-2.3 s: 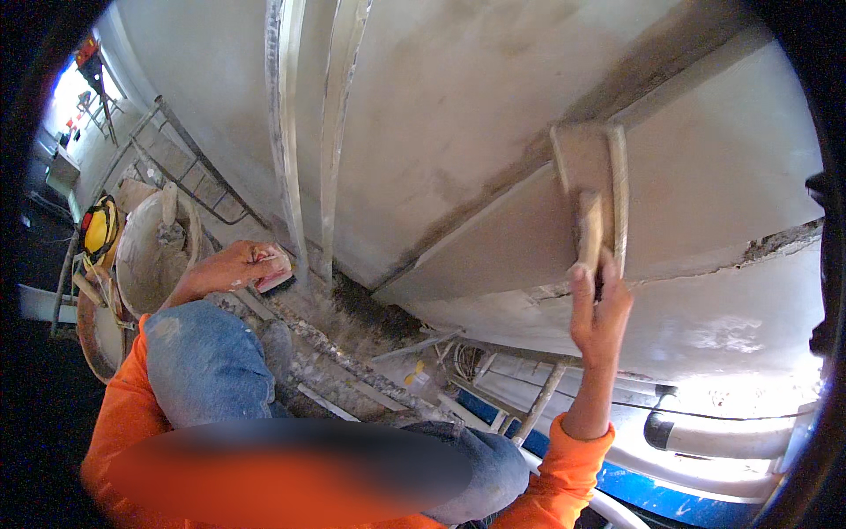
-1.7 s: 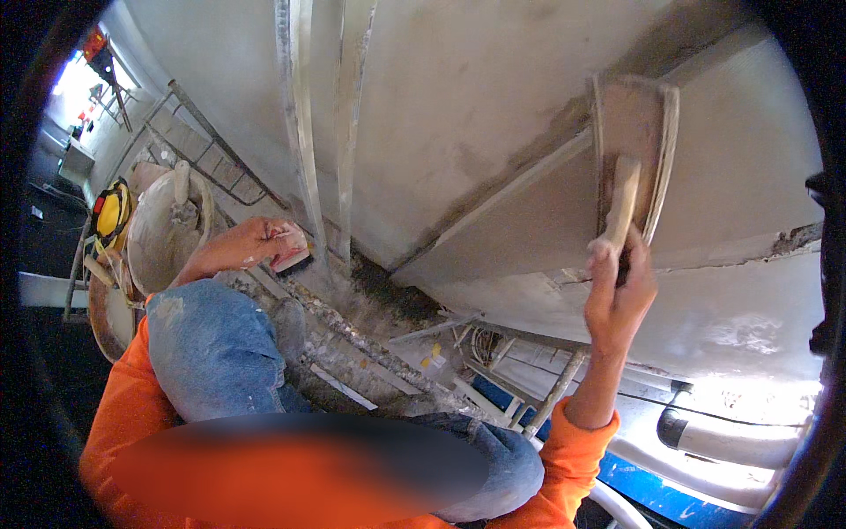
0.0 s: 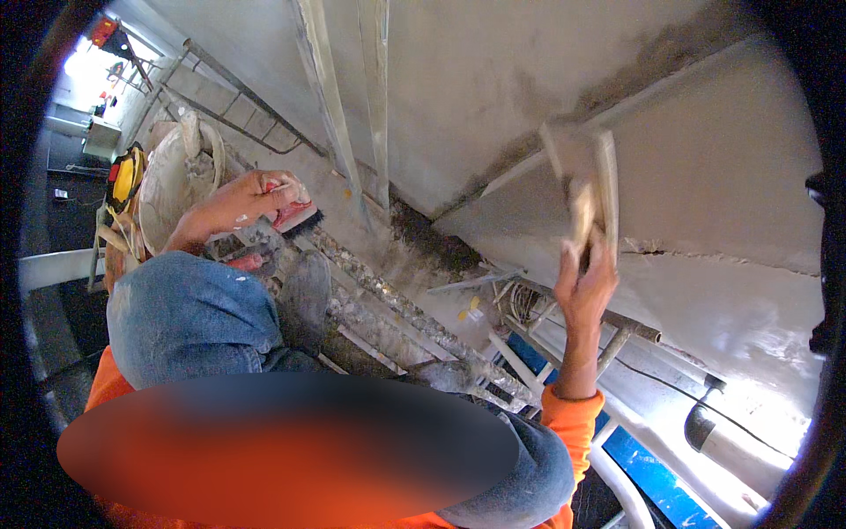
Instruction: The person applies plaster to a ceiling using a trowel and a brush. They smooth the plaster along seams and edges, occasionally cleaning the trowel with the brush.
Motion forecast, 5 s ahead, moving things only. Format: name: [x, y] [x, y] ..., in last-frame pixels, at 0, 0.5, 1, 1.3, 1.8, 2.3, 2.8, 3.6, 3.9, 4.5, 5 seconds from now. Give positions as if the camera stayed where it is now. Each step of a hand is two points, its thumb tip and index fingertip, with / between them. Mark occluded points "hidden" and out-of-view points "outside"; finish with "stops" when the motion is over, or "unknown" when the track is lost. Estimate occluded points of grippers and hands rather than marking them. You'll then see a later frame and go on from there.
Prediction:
steel trowel with wooden handle: [584, 192] [548, 219] [555, 179] [528, 220] [535, 197] [526, 252] [642, 310] hidden hidden hidden hidden
paintbrush with red handle: [293, 212] [275, 215] [279, 215] [270, 217] [278, 215] [264, 220] [336, 127] [497, 238] [488, 228] [495, 231] [487, 224]
left hand: [295, 195]/[296, 207] [271, 197]/[277, 206] [272, 192]/[278, 203] [263, 193]/[271, 204] [269, 189]/[276, 200] [248, 204]/[254, 212] [348, 127]/[368, 129] [520, 265]/[498, 240] [514, 254]/[493, 229] [521, 259]/[503, 232] [513, 254]/[498, 228]
right hand: [568, 248]/[587, 230] [539, 246]/[556, 231] [542, 223]/[561, 208] [519, 246]/[535, 231] [523, 236]/[542, 222] [514, 261]/[522, 248] [612, 335]/[629, 331] unknown

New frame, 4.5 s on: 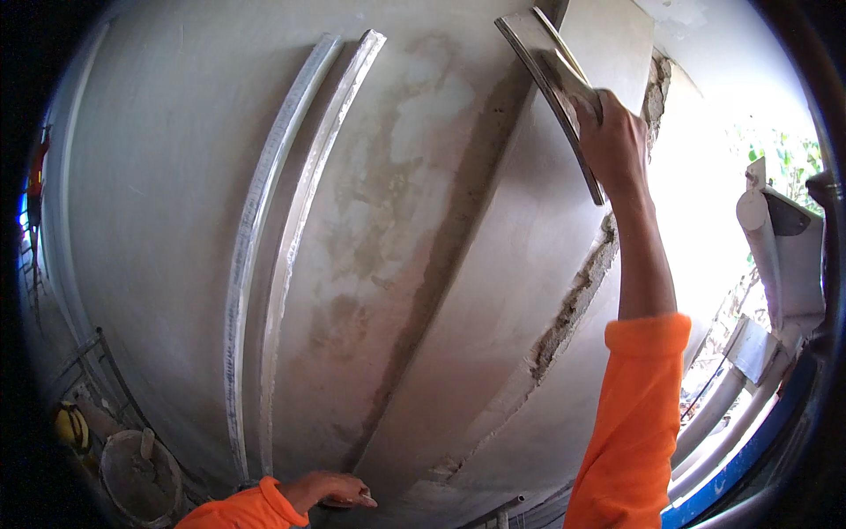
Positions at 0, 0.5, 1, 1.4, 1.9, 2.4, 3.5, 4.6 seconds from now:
steel trowel with wooden handle: [558, 93] [540, 259] [557, 150] [505, 353] [636, 153] outside [595, 6] [593, 133]
paintbrush with red handle: [357, 500] [350, 497] [353, 497] [349, 480] [344, 455] [339, 449] [321, 476] [295, 482]
left hand: [376, 506]/[363, 500] [369, 504]/[358, 498] [371, 503]/[360, 498] [355, 509]/[346, 508] [362, 454]/[350, 465] [347, 446]/[339, 448] [323, 480]/[331, 476] [290, 478]/[295, 470]
right hand: [583, 100]/[591, 104] [565, 302]/[575, 284] [583, 177]/[591, 172] [525, 388]/[534, 370] [658, 188]/[663, 173] [618, 11]/[622, 4] [622, 13]/[624, 7] [634, 165]/[632, 139]

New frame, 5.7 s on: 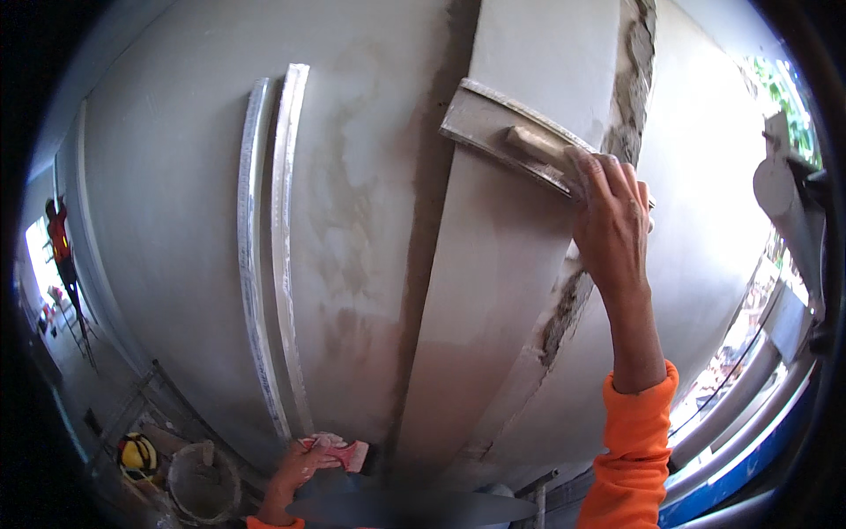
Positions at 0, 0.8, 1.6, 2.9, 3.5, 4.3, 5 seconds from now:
steel trowel with wooden handle: [535, 143] [363, 438] [352, 461] [285, 333] [402, 6] outside outside
paintbrush with red handle: [346, 455] hidden hidden [579, 318] stops
left hand: [325, 439]/[336, 442] [348, 453]/[351, 450] [343, 478]/[348, 461] [278, 358]/[289, 342] outside outside outside
right hand: [591, 192]/[578, 151] [395, 448]/[375, 451] [383, 481]/[369, 461] [594, 314]/[585, 301] [595, 309]/[587, 297] stops

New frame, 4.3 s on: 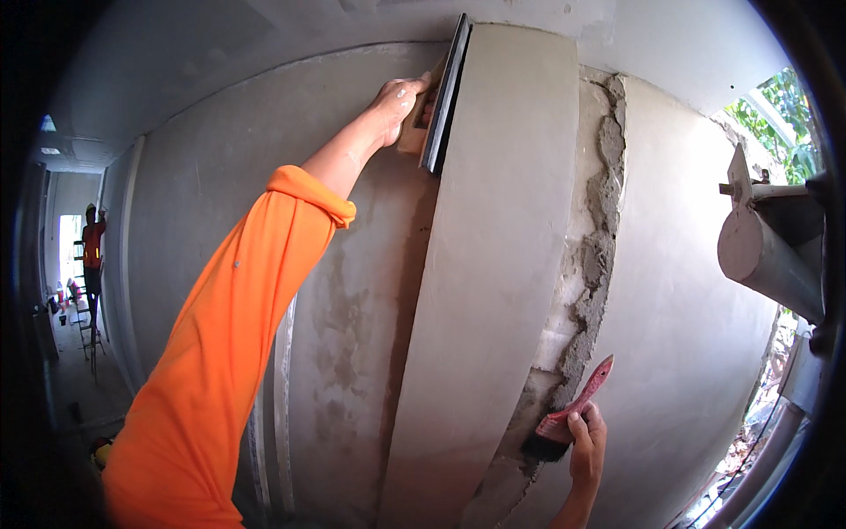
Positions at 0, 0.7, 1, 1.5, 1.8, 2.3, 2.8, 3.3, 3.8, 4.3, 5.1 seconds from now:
steel trowel with wooden handle: [439, 98] [441, 100] [441, 101] [443, 102] [442, 114] [437, 144] [399, 187] [444, 105] [445, 113] [434, 155] [420, 223]
left hand: [429, 73]/[438, 92] [436, 73]/[446, 93] [438, 77]/[449, 90] [440, 80]/[449, 92] [439, 91]/[449, 100] [433, 120]/[443, 129] [382, 167]/[393, 173] [436, 79]/[445, 94] [436, 94]/[445, 102] [430, 135]/[440, 145] [414, 200]/[421, 209]

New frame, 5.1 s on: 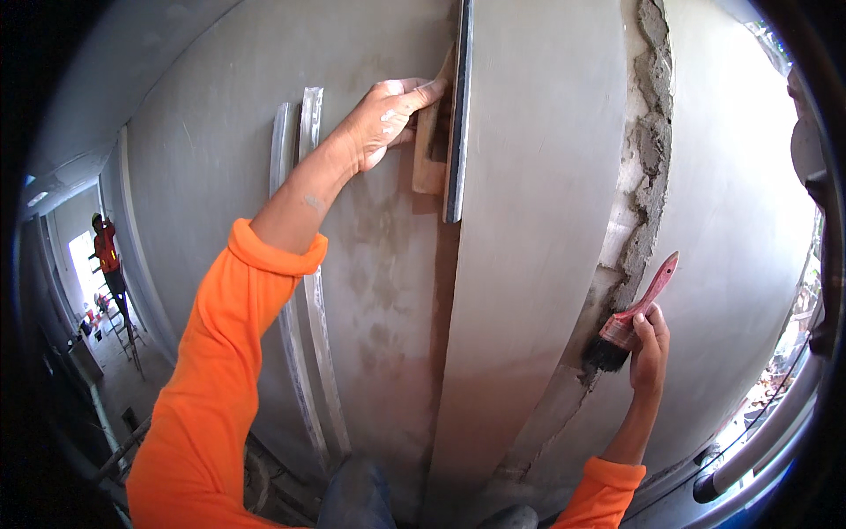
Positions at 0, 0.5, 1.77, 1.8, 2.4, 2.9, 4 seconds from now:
steel trowel with wooden handle: [449, 108] [448, 155] [441, 269] [441, 270] [435, 330] [432, 370] [428, 415]
left hand: [439, 82]/[448, 94] [437, 128]/[443, 141] [434, 263]/[434, 256] [433, 269]/[433, 261] [428, 333]/[426, 320] [424, 373]/[423, 358] [418, 414]/[419, 402]

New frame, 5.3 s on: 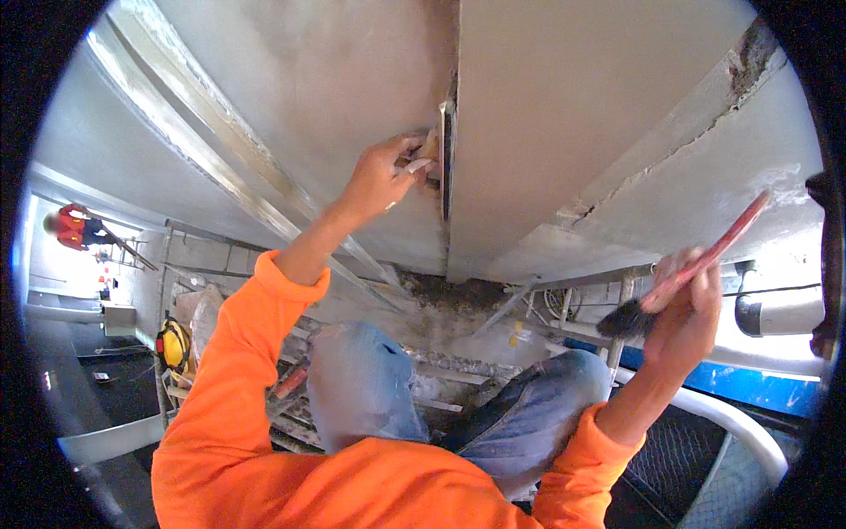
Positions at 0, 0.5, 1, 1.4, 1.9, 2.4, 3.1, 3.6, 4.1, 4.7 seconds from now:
steel trowel with wooden handle: [442, 156] [447, 181] [446, 201] [449, 209] [452, 226] [456, 233] [429, 255] [396, 220] [512, 260] [607, 295]
paintbrush with red handle: [670, 286] [676, 358] [685, 383] [689, 387] [690, 378] [701, 361] [677, 357] [472, 252] [576, 318] [754, 369]
left hand: [428, 168]/[429, 146] [430, 187]/[430, 168] [435, 205]/[434, 187] [434, 217]/[435, 202] [441, 232]/[440, 217] [445, 237]/[444, 225] [423, 264]/[418, 254] [365, 226]/[380, 209] [532, 230]/[555, 229] [612, 293]/[592, 259]
right hand: [704, 270]/[691, 250] [696, 345]/[689, 338] [705, 367]/[702, 357] [706, 373]/[708, 364] [707, 363]/[705, 348] [699, 353]/[700, 356] [691, 349]/[682, 350] [497, 308]/[494, 296] [556, 403]/[560, 405] [761, 382]/[771, 360]

